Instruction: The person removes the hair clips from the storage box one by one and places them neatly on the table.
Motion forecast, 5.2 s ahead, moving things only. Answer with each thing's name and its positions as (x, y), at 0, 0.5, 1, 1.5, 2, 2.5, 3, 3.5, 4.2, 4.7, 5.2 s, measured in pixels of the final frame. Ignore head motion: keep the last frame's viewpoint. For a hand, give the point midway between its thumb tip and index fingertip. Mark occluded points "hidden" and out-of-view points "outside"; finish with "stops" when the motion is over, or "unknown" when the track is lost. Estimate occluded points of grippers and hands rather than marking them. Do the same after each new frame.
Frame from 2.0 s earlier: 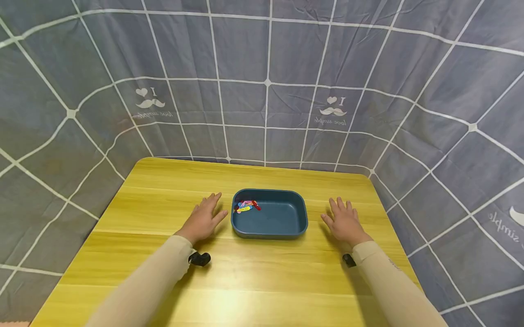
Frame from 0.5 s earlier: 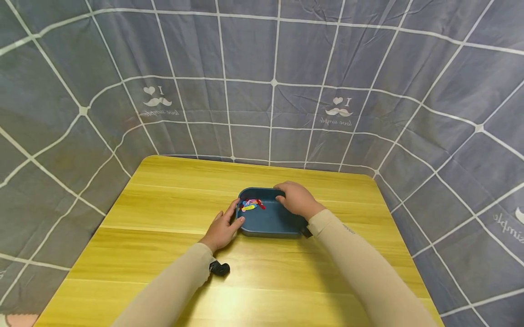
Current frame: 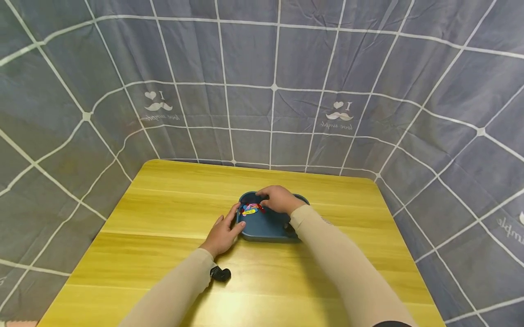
light blue hair clip: (247, 207) (247, 207) (247, 207) hidden hidden hidden hidden hidden (280, 185) (316, 188) (321, 203)
right hand: (255, 200) (248, 209) (246, 211) (247, 215) (245, 215) (245, 216) (246, 216) (247, 210) (275, 185) (312, 188) (318, 202)

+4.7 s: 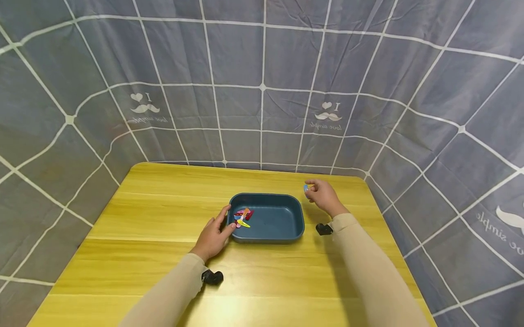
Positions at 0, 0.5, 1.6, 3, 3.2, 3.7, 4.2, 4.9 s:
light blue hair clip: (306, 188) (312, 203) (311, 210) stops
right hand: (303, 188) (309, 202) (307, 209) (308, 209) (307, 209) (311, 204) (297, 189) (258, 194)

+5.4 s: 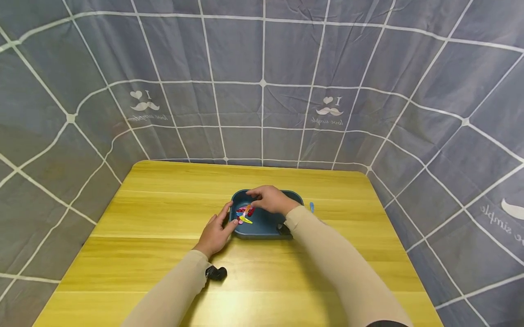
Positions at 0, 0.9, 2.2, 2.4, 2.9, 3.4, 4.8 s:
yellow hair clip: (246, 220) (246, 220) (241, 214) (241, 212) (243, 208) (248, 203) (274, 186)
right hand: (245, 200) (239, 211) (237, 215) (238, 213) (242, 208) (246, 206) (271, 184)

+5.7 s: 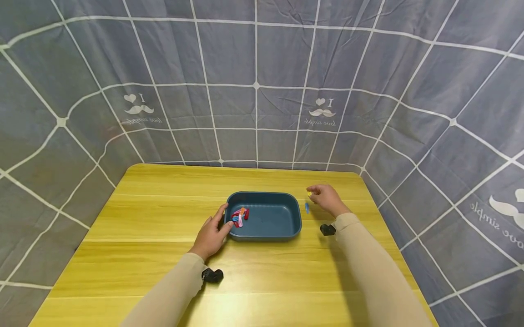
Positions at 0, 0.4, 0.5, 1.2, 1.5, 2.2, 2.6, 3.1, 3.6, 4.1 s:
yellow hair clip: (310, 193) (314, 202) (314, 203) (312, 207) stops
right hand: (306, 193) (310, 202) (310, 204) (308, 208) (309, 208) (309, 208) (310, 208) (311, 207) (299, 189) (267, 194)

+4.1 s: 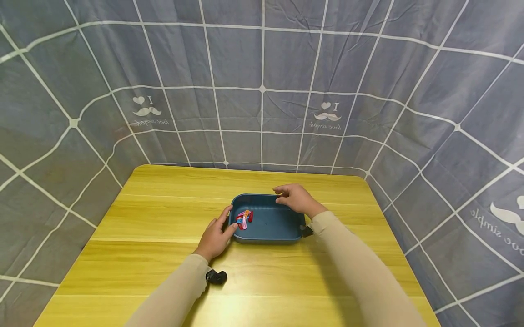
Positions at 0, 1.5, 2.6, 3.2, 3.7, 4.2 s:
right hand: (272, 196) (241, 213) (237, 221) (239, 221) (241, 217) (243, 212)

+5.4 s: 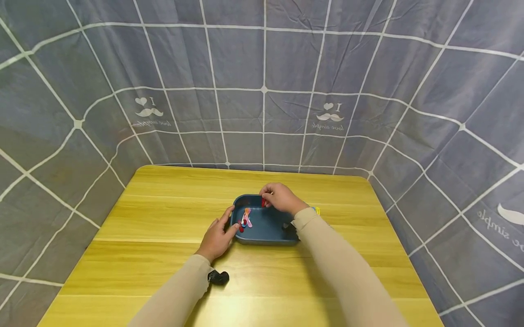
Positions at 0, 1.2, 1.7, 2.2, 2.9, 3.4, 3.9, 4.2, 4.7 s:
red hair clip: (264, 202) (309, 193) (324, 202) (325, 211) stops
right hand: (259, 197) (303, 193) (320, 202) (322, 210) stops

